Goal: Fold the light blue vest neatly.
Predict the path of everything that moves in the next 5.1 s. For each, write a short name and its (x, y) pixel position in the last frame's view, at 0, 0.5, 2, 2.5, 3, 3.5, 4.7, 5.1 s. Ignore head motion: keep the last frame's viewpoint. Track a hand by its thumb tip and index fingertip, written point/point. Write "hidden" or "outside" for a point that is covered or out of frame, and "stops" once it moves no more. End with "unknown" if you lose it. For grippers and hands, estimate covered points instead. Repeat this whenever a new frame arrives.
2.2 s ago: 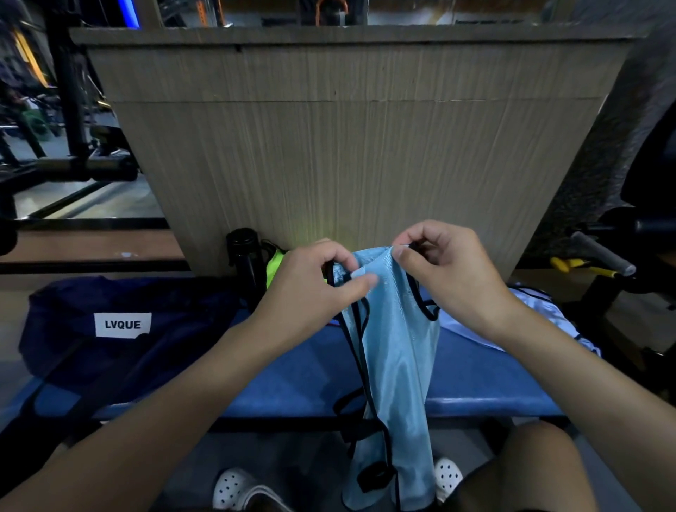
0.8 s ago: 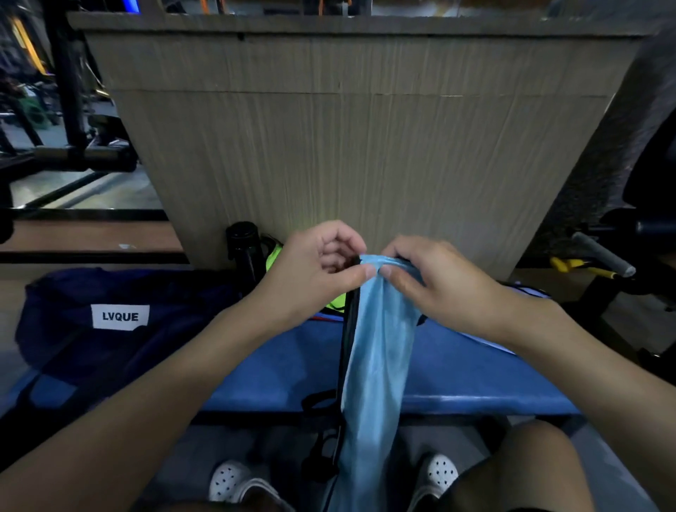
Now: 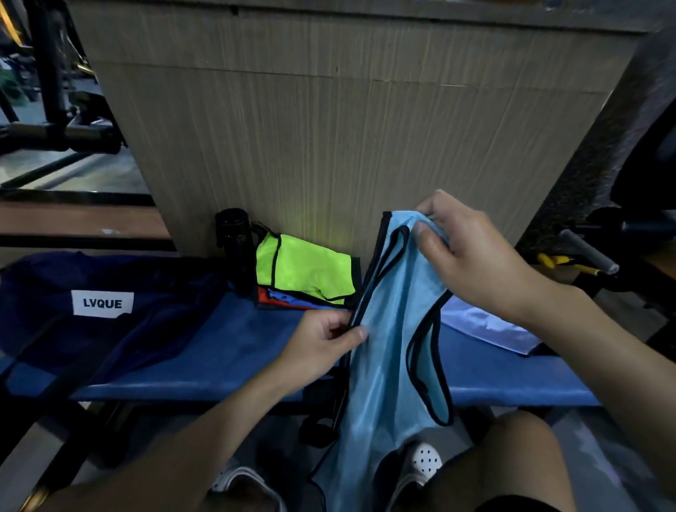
light blue vest with black trim: (389, 354) (349, 295) (444, 341) (423, 329) (416, 327) (401, 336) (384, 333) (390, 332)
left hand: (363, 330)/(367, 336) (332, 233)/(331, 225) (471, 318)/(475, 307) (413, 303)/(415, 304) (304, 348)/(291, 337) (289, 340)/(279, 329) (284, 325)/(288, 316) (286, 332)/(299, 319)
right hand: (412, 222)/(416, 233) (464, 205)/(464, 219) (504, 308)/(511, 304) (440, 298)/(437, 300) (356, 361)/(354, 356) (341, 351)/(336, 342) (338, 342)/(332, 338) (353, 363)/(346, 367)

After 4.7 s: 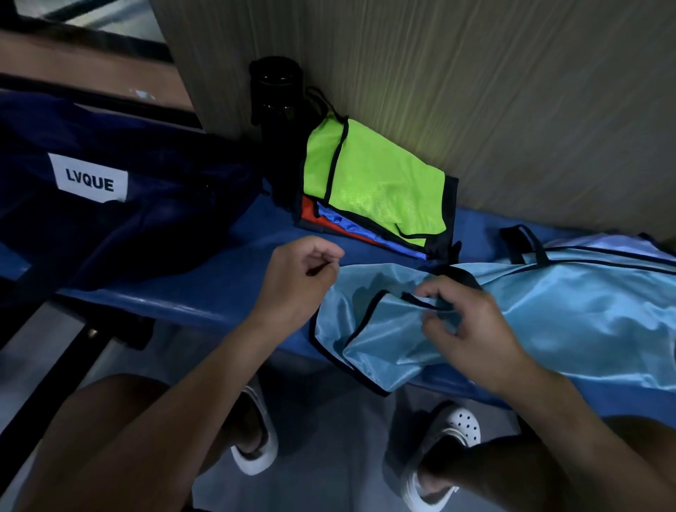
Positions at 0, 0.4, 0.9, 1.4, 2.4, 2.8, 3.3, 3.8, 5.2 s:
light blue vest with black trim: (507, 322) (516, 322) (516, 325) (527, 315) (565, 320) (560, 320) (580, 323) (578, 321) (541, 295)
left hand: (334, 265)/(344, 254) (337, 276)/(361, 262) (355, 275)/(373, 261) (398, 280)/(403, 246) (408, 295)/(404, 311) (423, 318)/(428, 318) (364, 291)/(370, 290) (374, 291)/(379, 296) (350, 228)/(376, 219)
right hand: (418, 314)/(410, 306) (436, 351)/(422, 352) (413, 328)/(415, 332) (405, 273)/(406, 282) (480, 301)/(464, 292) (439, 299)/(436, 300) (489, 280)/(504, 288) (487, 283)/(481, 279) (485, 298)/(482, 307)

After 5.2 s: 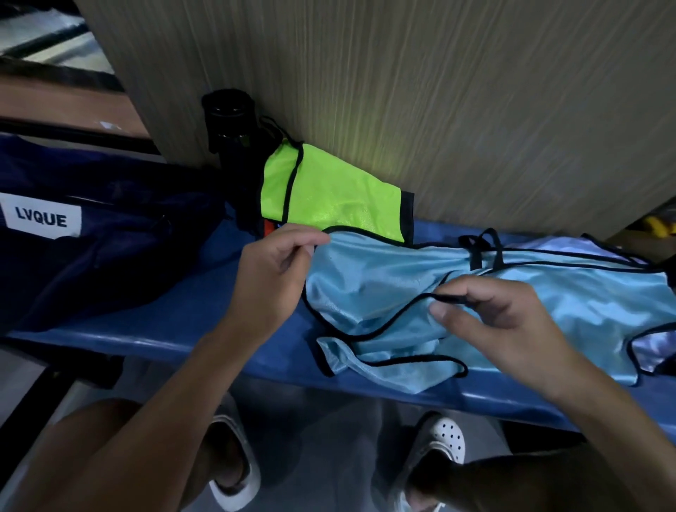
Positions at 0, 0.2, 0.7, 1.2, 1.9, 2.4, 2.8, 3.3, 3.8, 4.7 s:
light blue vest with black trim: (481, 301) (496, 307) (501, 307) (501, 309) (514, 315) (526, 314) (526, 312) (511, 308) (510, 320) (514, 313)
left hand: (306, 248)/(328, 239) (348, 255)/(356, 234) (371, 270)/(374, 260) (380, 280)/(375, 248) (384, 278)/(390, 284) (395, 277)/(399, 286) (406, 292)/(413, 296) (340, 277)/(340, 287) (346, 325)/(343, 319) (397, 280)/(400, 268)
right hand: (429, 307)/(429, 316) (403, 293)/(405, 293) (382, 269)/(380, 262) (383, 270)/(393, 266) (434, 358)/(437, 344) (437, 310)/(429, 308) (418, 299)/(415, 295) (428, 318)/(427, 304) (490, 332)/(485, 327) (407, 273)/(395, 266)

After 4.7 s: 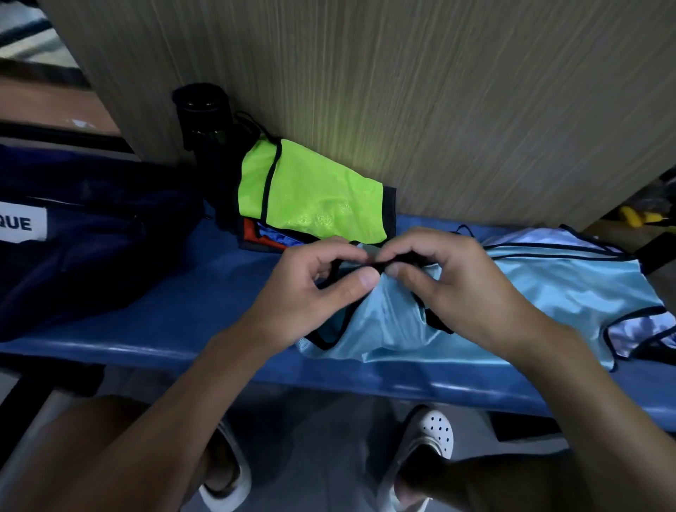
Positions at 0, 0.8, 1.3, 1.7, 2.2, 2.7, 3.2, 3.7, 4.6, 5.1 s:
light blue vest with black trim: (491, 304) (409, 327) (397, 329) (398, 332) (396, 335) (394, 336) (399, 335) (385, 331) (378, 330) (358, 332)
left hand: (375, 275)/(378, 263) (242, 260)/(232, 276) (225, 273)/(218, 269) (225, 327)/(218, 346) (242, 324)/(230, 348) (214, 334)/(198, 318) (243, 342)/(251, 298) (271, 318)/(272, 289) (277, 309)/(268, 290) (254, 314)/(254, 275)
right hand: (386, 267)/(373, 261) (281, 258)/(275, 243) (305, 331)/(300, 322) (297, 345)/(297, 313) (297, 345)/(295, 307) (298, 342)/(299, 310) (322, 322)/(320, 306) (390, 298)/(376, 293) (381, 290)/(380, 270) (352, 328)/(354, 295)

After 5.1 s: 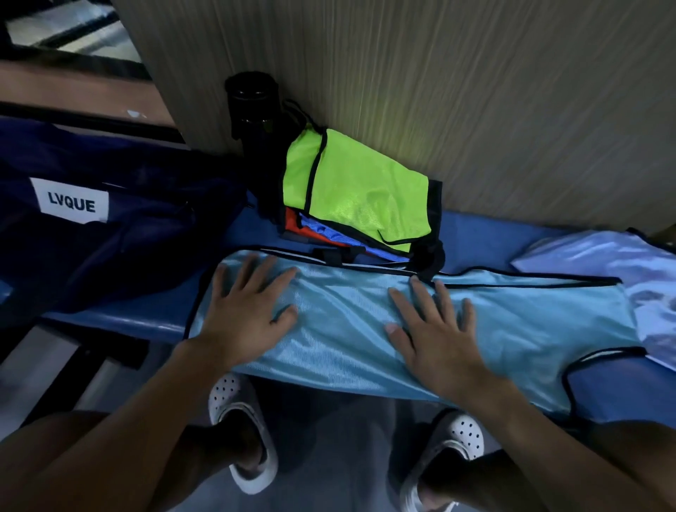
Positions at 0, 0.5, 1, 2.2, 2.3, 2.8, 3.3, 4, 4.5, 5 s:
light blue vest with black trim: (396, 329) (403, 330) (422, 333) (484, 342) (481, 341) (482, 339) (471, 340) (390, 333) (388, 337) (398, 339)
left hand: (293, 304)/(293, 265) (337, 322)/(336, 281) (413, 323)/(414, 302) (600, 272)/(595, 265) (600, 283)/(606, 262) (602, 292)/(619, 290) (583, 266)/(600, 272) (465, 285)/(477, 278) (493, 301)/(512, 272) (497, 295)/(502, 280)
right hand: (390, 325)/(393, 292) (432, 326)/(434, 298) (489, 332)/(483, 308) (650, 327)/(639, 323) (638, 321)/(637, 324) (643, 323)/(638, 327) (616, 320)/(626, 317) (483, 333)/(481, 327) (524, 325)/(538, 321) (522, 332)/(543, 351)

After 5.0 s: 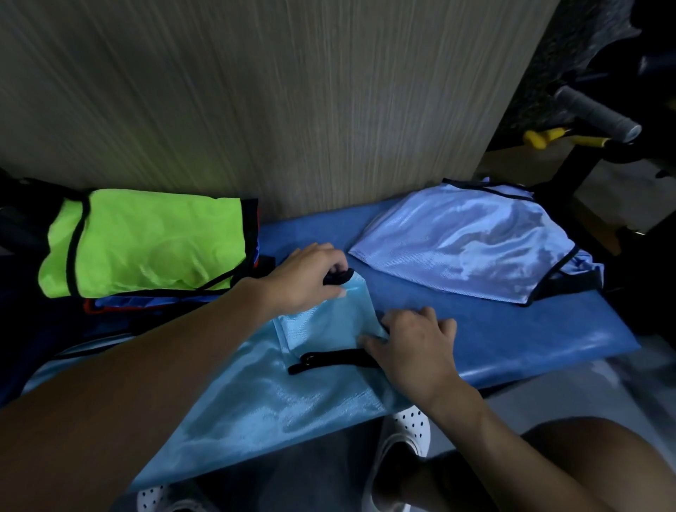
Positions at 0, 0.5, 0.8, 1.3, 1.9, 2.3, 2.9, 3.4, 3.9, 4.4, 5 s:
light blue vest with black trim: (243, 385) (316, 338) (332, 345) (307, 349) (279, 371) (284, 371) (259, 395) (276, 378) (352, 326) (359, 321) (348, 324)
left hand: (344, 291)/(343, 275) (385, 225)/(385, 202) (380, 284)/(387, 264) (274, 329)/(281, 321) (151, 385)/(137, 350) (158, 380)/(150, 369) (132, 388)/(130, 381) (144, 317)/(141, 306) (299, 249)/(307, 249) (330, 280)/(338, 268) (334, 339)/(351, 299)
right hand: (360, 326)/(384, 335) (429, 267)/(439, 247) (399, 297)/(407, 287) (337, 341)/(340, 326) (203, 488)/(220, 499) (193, 492)/(235, 489) (172, 496)/(215, 479) (195, 448)/(253, 438) (378, 346)/(388, 335) (408, 334)/(428, 321) (394, 350)/(402, 319)

